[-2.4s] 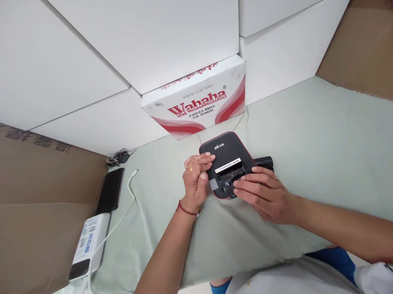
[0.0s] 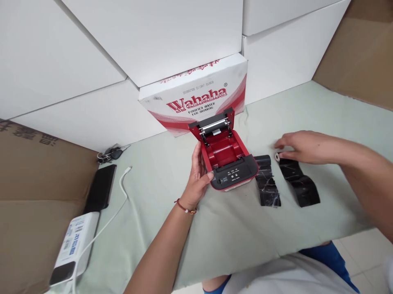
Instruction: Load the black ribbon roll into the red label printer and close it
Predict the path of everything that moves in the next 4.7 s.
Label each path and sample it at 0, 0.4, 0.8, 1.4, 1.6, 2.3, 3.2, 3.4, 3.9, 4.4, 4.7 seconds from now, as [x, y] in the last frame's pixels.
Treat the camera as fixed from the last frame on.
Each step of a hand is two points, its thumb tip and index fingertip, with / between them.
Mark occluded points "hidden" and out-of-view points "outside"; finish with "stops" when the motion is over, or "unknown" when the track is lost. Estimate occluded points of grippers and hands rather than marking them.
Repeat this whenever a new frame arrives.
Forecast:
black ribbon roll: [263, 166] [269, 162] [223, 153] [222, 155] [224, 155] stops
left hand: [212, 175]/[201, 142] [212, 175]/[202, 142] [212, 174]/[202, 142] [213, 174]/[198, 142] [213, 174]/[200, 142] [191, 151]/[192, 132] [191, 164]/[208, 161] [198, 169]/[212, 162] [213, 179]/[206, 153] [212, 175]/[190, 148] [213, 175]/[203, 147]
right hand: [270, 153]/[268, 151] [267, 162]/[256, 160] [227, 149]/[216, 148] [225, 162]/[220, 161] [240, 188]/[229, 183] [245, 197]/[230, 191] [246, 198]/[231, 195] [245, 198]/[231, 197] [245, 199]/[231, 197] [248, 200]/[232, 194] [234, 155]/[229, 158]

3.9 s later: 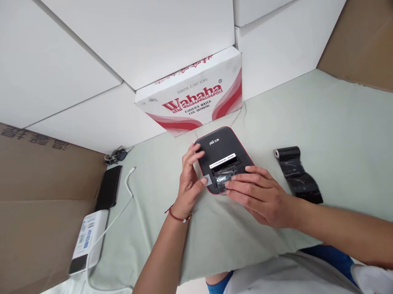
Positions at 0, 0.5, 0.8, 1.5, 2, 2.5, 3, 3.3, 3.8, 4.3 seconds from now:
black ribbon roll: [289, 158] [289, 158] [289, 158] [289, 158] [290, 157] [244, 156] [219, 153] stops
black ribbon roll: [220, 153] [220, 153] [219, 156] [257, 146] [263, 191] stops
left hand: [208, 178]/[201, 152] [208, 174]/[186, 147] [208, 174]/[200, 146] [208, 175]/[201, 146] [207, 175]/[201, 147] [207, 174]/[201, 147] [208, 174]/[202, 147] [208, 175]/[202, 147] [204, 174]/[192, 146] [188, 178]/[208, 161]
right hand: [240, 197]/[226, 195] [243, 198]/[226, 193] [229, 154]/[224, 157] [259, 150]/[252, 143] [286, 154]/[279, 150] [248, 156]/[233, 153] [224, 148]/[218, 148] [217, 146]/[213, 150] [219, 130]/[211, 126] [243, 166]/[228, 152]

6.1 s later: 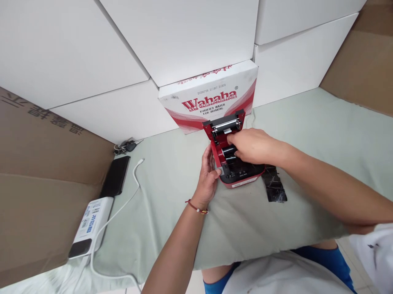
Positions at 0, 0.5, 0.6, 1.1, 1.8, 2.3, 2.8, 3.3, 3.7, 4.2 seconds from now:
black ribbon roll: [232, 152] [289, 155] stops
black ribbon roll: [273, 180] [273, 180] [273, 180] [277, 153] [231, 153] stops
left hand: [221, 168]/[212, 145] [221, 167]/[213, 144] [221, 167]/[213, 144] [221, 167]/[213, 144] [221, 168]/[214, 144] [221, 167]/[214, 144] [189, 137]/[193, 126] [201, 141]/[221, 145] [213, 157]/[225, 153] [225, 168]/[202, 137]
right hand: [238, 150]/[232, 149] [288, 151]/[285, 149] [278, 152]/[274, 150] [274, 157]/[260, 156] [234, 149]/[228, 148] [255, 186]/[235, 182] [256, 184]/[237, 182] [257, 184]/[241, 181] stops

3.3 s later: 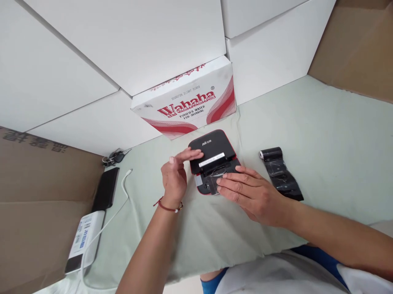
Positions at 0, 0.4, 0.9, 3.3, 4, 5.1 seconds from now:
black ribbon roll: [272, 158] [272, 158] [272, 158] hidden [214, 158] [214, 158]
left hand: [170, 154]/[197, 153] [187, 168]/[203, 161] [202, 178]/[181, 145] [201, 175]/[192, 149] [200, 175]/[192, 149] [198, 179]/[197, 165]

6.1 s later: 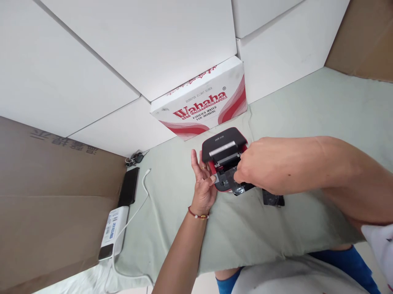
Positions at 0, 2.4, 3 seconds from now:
black ribbon roll: [273, 198] hidden [228, 154]

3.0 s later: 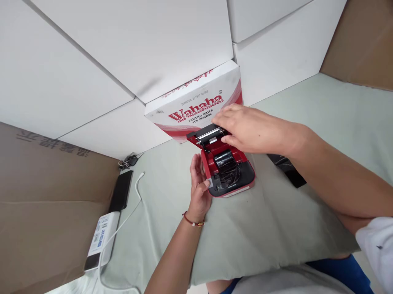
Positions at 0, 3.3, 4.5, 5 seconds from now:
black ribbon roll: [280, 160] [280, 160] [275, 149] [237, 160]
black ribbon roll: [223, 158] hidden [264, 184] [264, 184]
left hand: [209, 178]/[197, 154] [207, 179]/[204, 155] stops

